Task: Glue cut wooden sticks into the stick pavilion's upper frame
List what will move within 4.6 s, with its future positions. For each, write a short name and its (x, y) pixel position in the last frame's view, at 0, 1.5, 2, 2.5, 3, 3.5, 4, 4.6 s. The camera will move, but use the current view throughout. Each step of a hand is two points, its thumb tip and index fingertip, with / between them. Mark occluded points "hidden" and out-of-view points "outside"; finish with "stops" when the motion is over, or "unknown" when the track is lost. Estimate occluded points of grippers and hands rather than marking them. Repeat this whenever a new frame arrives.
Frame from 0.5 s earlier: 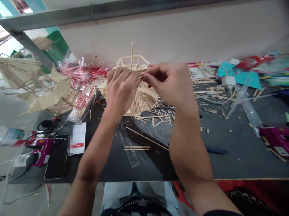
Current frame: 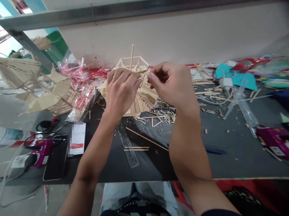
wooden stick pavilion with hexagonal frame: (139, 91) (139, 91) (139, 91) (139, 91) (139, 91) (139, 91) (139, 91) (132, 88)
blue hot glue gun: hidden (189, 110) (189, 110) (202, 87) (216, 63) (194, 53) (192, 52) (171, 67)
left hand: (140, 82)/(141, 78) (110, 89)/(118, 87) (118, 85)/(124, 84) (128, 88)/(135, 82) (133, 85)/(140, 79) (139, 81)/(140, 77) (141, 82)/(138, 73) (111, 80)/(106, 84)
right hand: (147, 76)/(149, 80) outside (188, 98)/(192, 97) unknown

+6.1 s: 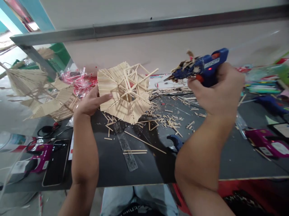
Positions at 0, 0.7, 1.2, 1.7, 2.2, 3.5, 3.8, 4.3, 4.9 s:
wooden stick pavilion with hexagonal frame: (125, 92) (126, 85) (126, 84) (89, 62) (91, 65) (112, 76) stops
blue hot glue gun: (202, 67) (193, 70) (182, 72) (191, 75) (209, 67) (168, 71) stops
left hand: (114, 97)/(114, 87) (113, 87)/(113, 74) (113, 86)/(111, 75) (54, 73)/(62, 80) (83, 81)/(79, 75) (112, 86)/(103, 79) (113, 87)/(103, 81) stops
right hand: (190, 82)/(198, 77) (183, 83)/(196, 78) (175, 84)/(184, 81) (182, 86)/(190, 83) (193, 81)/(204, 79) (164, 83)/(168, 79) stops

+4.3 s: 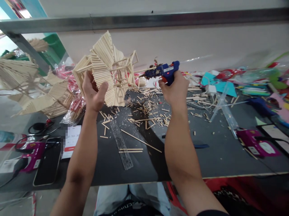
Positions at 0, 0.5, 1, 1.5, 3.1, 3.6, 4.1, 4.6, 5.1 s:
wooden stick pavilion with hexagonal frame: (107, 72) (107, 72) (107, 72) (107, 72) (128, 92) (127, 95) (126, 95) (126, 96) (125, 93)
blue hot glue gun: (164, 71) (165, 71) (165, 71) (166, 72) hidden hidden hidden (164, 103) (164, 103)
left hand: (110, 83)/(101, 78) (110, 83)/(100, 78) (111, 84)/(101, 78) (110, 80)/(101, 77) (104, 86)/(109, 82) (103, 85)/(104, 89) (95, 94)/(91, 107) (105, 107)/(101, 113) (106, 103)/(98, 111)
right hand: (161, 83)/(164, 78) (161, 84)/(164, 79) (162, 84)/(165, 78) (161, 84)/(167, 79) (150, 82)/(146, 86) (146, 87)/(145, 89) unknown

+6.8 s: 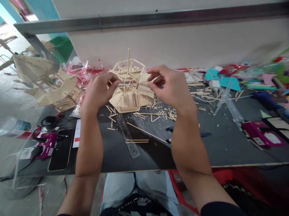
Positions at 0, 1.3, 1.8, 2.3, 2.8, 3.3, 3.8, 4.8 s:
clear plastic ruler: (128, 136) (116, 124) (142, 97) (142, 84) (141, 80) stops
left hand: (117, 83)/(118, 84) (121, 81)/(124, 77) (125, 84)/(126, 91) (128, 85)/(126, 87) (127, 85)/(125, 88) stops
right hand: (149, 86)/(145, 77) (126, 128)/(124, 129) (149, 101)/(147, 103) (147, 78)/(147, 79) (150, 73)/(147, 77) (147, 76)/(145, 71) (147, 74)/(145, 73) (147, 73)/(144, 71)

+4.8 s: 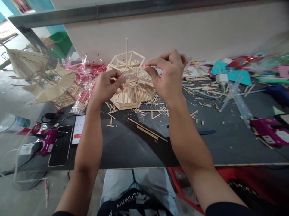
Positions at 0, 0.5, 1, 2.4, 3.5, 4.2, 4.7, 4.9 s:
clear plastic ruler: (140, 73) (140, 73) (140, 73) (138, 75) (111, 146) (136, 135) (137, 137) (136, 138)
long thin wooden stick: (147, 130) (147, 130) (147, 130) (147, 130) (147, 130) (136, 114) stops
left hand: (124, 79)/(122, 84) (124, 79)/(122, 84) (124, 79)/(122, 84) (123, 79)/(120, 82) (111, 118)/(110, 114) (132, 109)/(132, 110) (134, 114)/(133, 111) (134, 114)/(133, 112)
right hand: (146, 66)/(144, 64) (147, 67)/(143, 65) (146, 67)/(144, 66) (145, 72)/(146, 76) (113, 117)/(113, 119) (134, 114)/(136, 118) (133, 116)/(136, 121) (132, 117)/(136, 120)

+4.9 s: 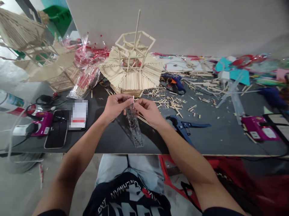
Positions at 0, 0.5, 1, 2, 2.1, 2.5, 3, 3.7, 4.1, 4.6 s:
left hand: (135, 101)/(133, 99) (135, 100)/(133, 100) (135, 99)/(133, 100) (133, 95)/(129, 97) (132, 94)/(129, 97) (132, 95)/(129, 97) (133, 94)/(129, 96) (131, 96)/(130, 97) stops

